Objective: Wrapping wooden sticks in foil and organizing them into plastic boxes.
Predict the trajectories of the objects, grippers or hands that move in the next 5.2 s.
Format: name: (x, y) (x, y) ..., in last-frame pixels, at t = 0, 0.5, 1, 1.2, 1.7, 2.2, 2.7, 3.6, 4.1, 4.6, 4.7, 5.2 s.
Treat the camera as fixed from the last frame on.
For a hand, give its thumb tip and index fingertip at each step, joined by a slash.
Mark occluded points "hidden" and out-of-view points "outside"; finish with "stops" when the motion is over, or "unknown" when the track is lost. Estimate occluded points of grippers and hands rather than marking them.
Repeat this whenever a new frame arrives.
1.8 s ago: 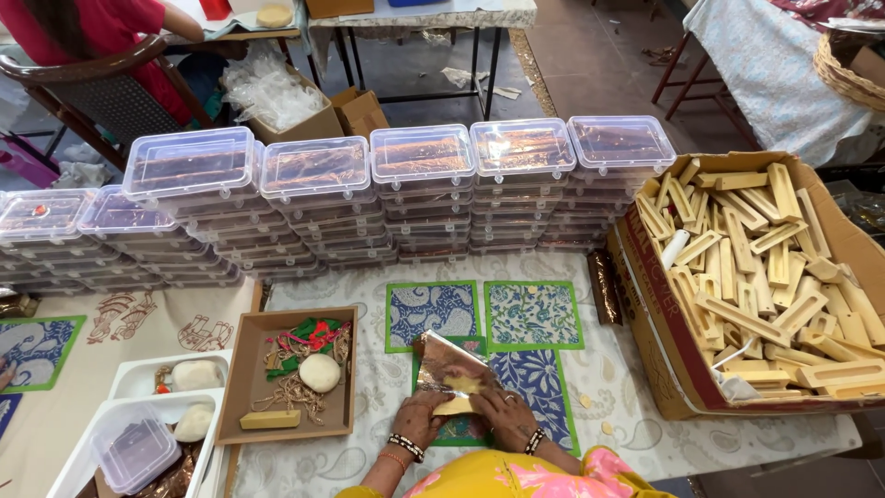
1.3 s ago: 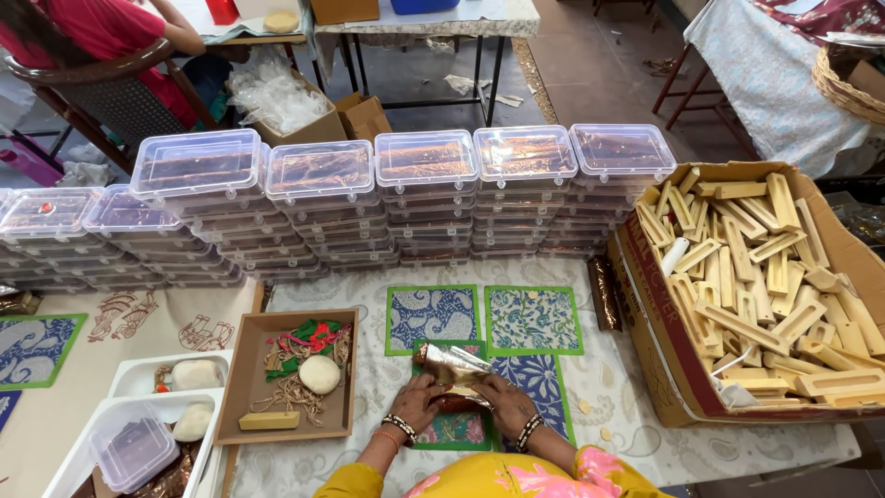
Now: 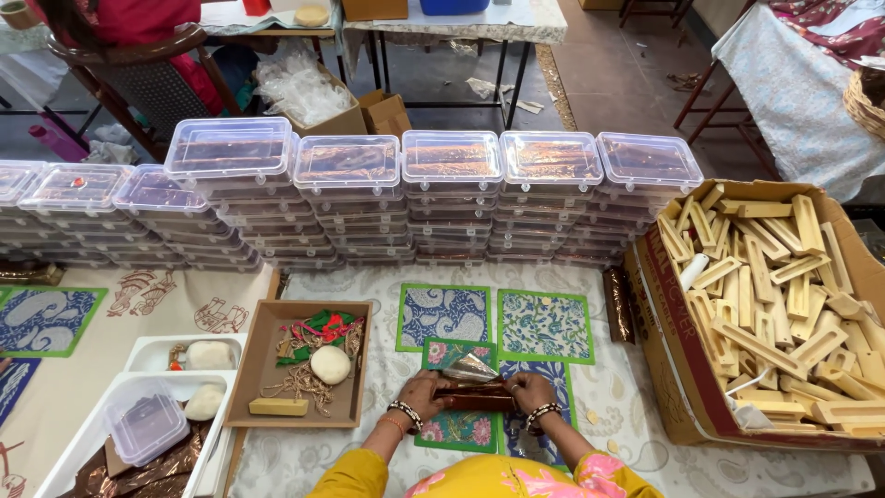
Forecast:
right hand: (511, 386)/(508, 387) (481, 415)/(475, 399) (482, 408)/(478, 382) (483, 406)/(481, 381) (484, 403)/(481, 378) (489, 395)/(485, 380) (487, 391)/(490, 381) (486, 401)/(483, 375) (494, 396)/(483, 383) (487, 388)/(485, 375) (484, 394)/(485, 372) (490, 399)/(480, 379)

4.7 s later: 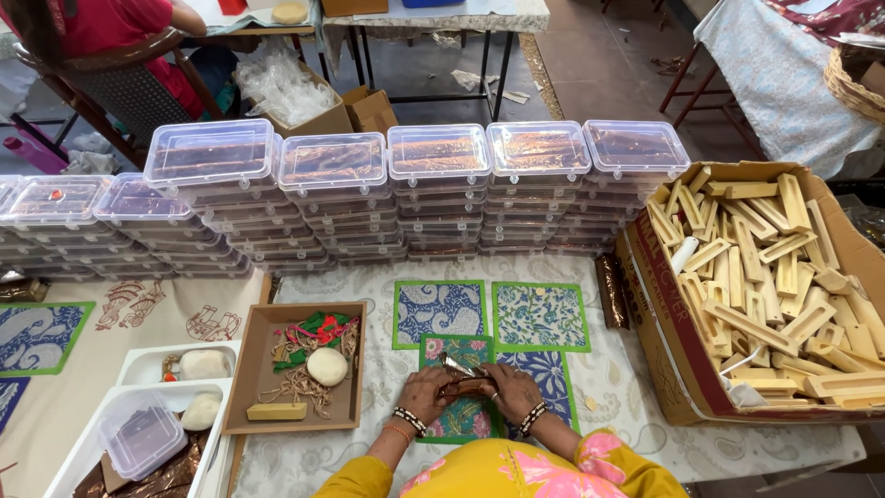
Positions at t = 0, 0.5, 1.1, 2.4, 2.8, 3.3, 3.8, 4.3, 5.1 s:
copper and silver foil sheet: (466, 379) (466, 388) (470, 384) (476, 348) (476, 356) (481, 311) (480, 307) (462, 307) (489, 285)
left hand: (445, 399)/(454, 381) (448, 397)/(457, 378) (449, 393)/(456, 375) (450, 387)/(452, 340) (470, 375)/(470, 312) (473, 325)/(467, 296) (466, 324)/(455, 292) (460, 313)/(462, 302) (471, 317)/(469, 300)
right hand: (484, 388)/(484, 366) (491, 393)/(480, 373) (489, 385)/(486, 366) (519, 343)/(505, 345) (522, 348)/(496, 351) (538, 314)/(508, 324) (532, 324)/(519, 307) (511, 337)/(519, 315) (541, 305)/(546, 289)

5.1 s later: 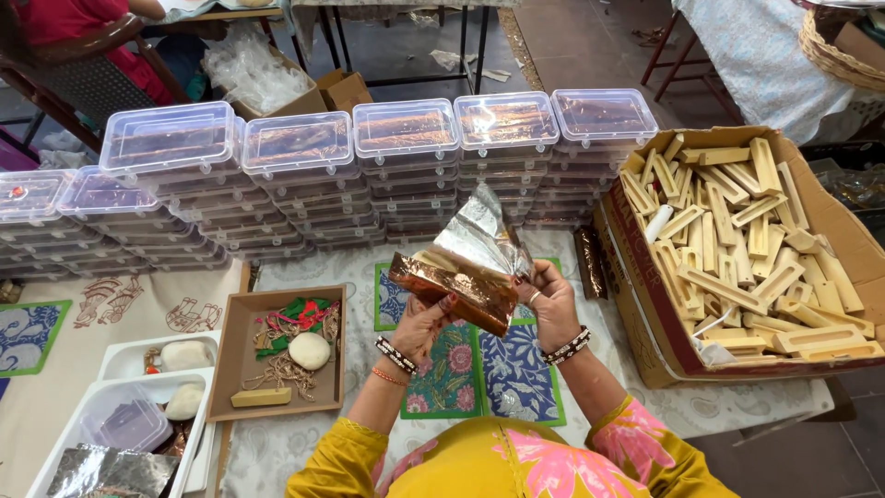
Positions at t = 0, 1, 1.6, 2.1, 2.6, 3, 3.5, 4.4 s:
copper and silver foil sheet: (466, 264) (451, 270) (453, 277) (460, 261) (460, 250) (468, 247) (466, 261) (450, 339)
bunch of wooden sticks: (437, 261) (430, 271) (467, 289) (470, 272) (469, 276) (469, 265) (461, 277) (459, 356)
left hand: (449, 297)/(448, 281) (445, 303)/(440, 277) (449, 289)/(444, 282) (447, 273)/(442, 265) (461, 282)/(452, 267) (462, 278)/(453, 263) (459, 290)/(447, 274) (442, 368)/(427, 340)
right hand: (518, 281)/(522, 266) (503, 296)/(493, 292) (498, 310)/(499, 296) (508, 298)/(507, 281) (501, 295)/(501, 274) (553, 267)/(511, 255) (502, 290)/(503, 288) (488, 347)/(485, 349)

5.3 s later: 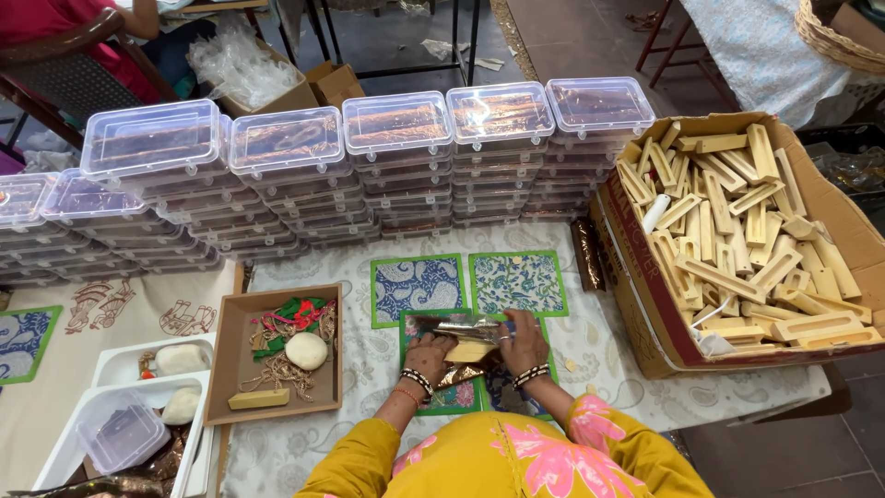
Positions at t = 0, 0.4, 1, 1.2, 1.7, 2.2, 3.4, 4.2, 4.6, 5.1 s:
copper and silver foil sheet: (455, 340) (458, 327) (462, 330) (465, 323) (471, 326) (463, 337) (451, 305) (418, 312) (409, 332) (421, 315)
bunch of wooden sticks: (467, 351) (458, 354) (455, 331) (460, 334) (458, 336) (481, 318) (463, 325) (475, 321) (451, 311) (420, 340)
left hand: (451, 362)/(456, 341) (448, 363)/(453, 339) (444, 362)/(415, 322) (444, 364)/(425, 329) (447, 369)/(457, 357) (447, 371)/(450, 341) (436, 347)/(412, 324) (455, 351)/(452, 352) (462, 376)/(463, 358) (471, 398)/(472, 373)
right hand: (502, 328)/(506, 316) (477, 364)/(469, 340) (480, 354)/(480, 332) (478, 354)/(483, 331) (475, 359)/(483, 339) (487, 339)/(498, 325) (479, 342)/(483, 320) (485, 339)/(492, 324) (466, 335)/(469, 312) (440, 357)/(437, 330)

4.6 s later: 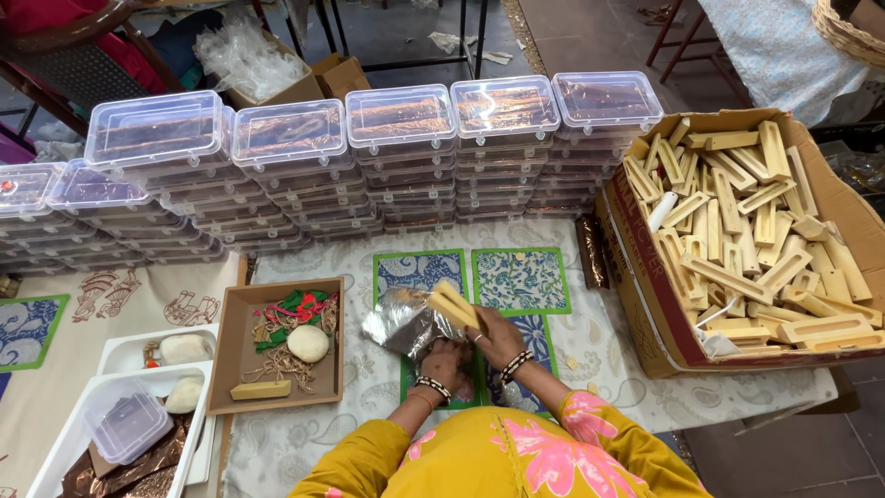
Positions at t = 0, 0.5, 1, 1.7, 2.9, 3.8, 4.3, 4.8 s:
copper and silver foil sheet: (412, 325) (424, 309) (443, 310) (439, 331) (420, 325) (431, 321) (429, 329) (431, 329)
bunch of wooden sticks: (455, 306) (423, 334) (465, 326) (464, 328) (407, 348) (449, 331) (460, 327) (464, 301)
left hand: (465, 370)/(465, 353) (473, 393)/(474, 368) (473, 371)/(467, 373) (470, 385)/(478, 369) (468, 391)/(467, 375) (465, 371)/(463, 369) (458, 372)/(459, 343) (463, 378)/(471, 339)
right hand: (469, 329)/(473, 307) (442, 351)/(440, 325) (482, 345)/(487, 333) (484, 347)/(485, 322) (424, 360)/(418, 336) (472, 348)/(467, 323) (476, 344)/(478, 320) (475, 321)/(478, 301)

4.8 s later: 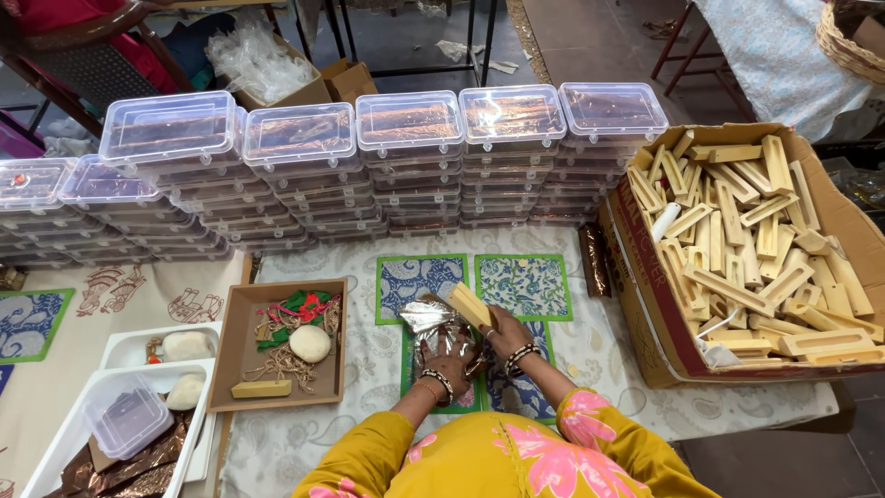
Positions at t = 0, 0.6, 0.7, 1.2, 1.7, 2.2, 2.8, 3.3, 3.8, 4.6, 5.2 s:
bunch of wooden sticks: (470, 307) (430, 334) (436, 336) (459, 336) (490, 325) (504, 323) (519, 330) (521, 334) (521, 334) (521, 334) hidden
left hand: (468, 384)/(476, 345) (468, 376)/(465, 346) (466, 378)/(459, 343) (464, 376)/(452, 339) (461, 386)/(457, 341) (458, 392)/(456, 348) (460, 392)/(452, 353) (455, 404)/(453, 366) (455, 403)/(454, 365) (459, 397)/(456, 350) (457, 398)/(454, 362)
right hand: (481, 327)/(485, 307) (447, 355)/(441, 333) (451, 354)/(446, 333) (469, 355)/(472, 337) (505, 345)/(509, 323) (517, 345)/(523, 319) (481, 340)/(480, 318) (455, 343)/(458, 319) (448, 332)/(458, 315) (468, 304)/(469, 300) (488, 292)/(488, 284)

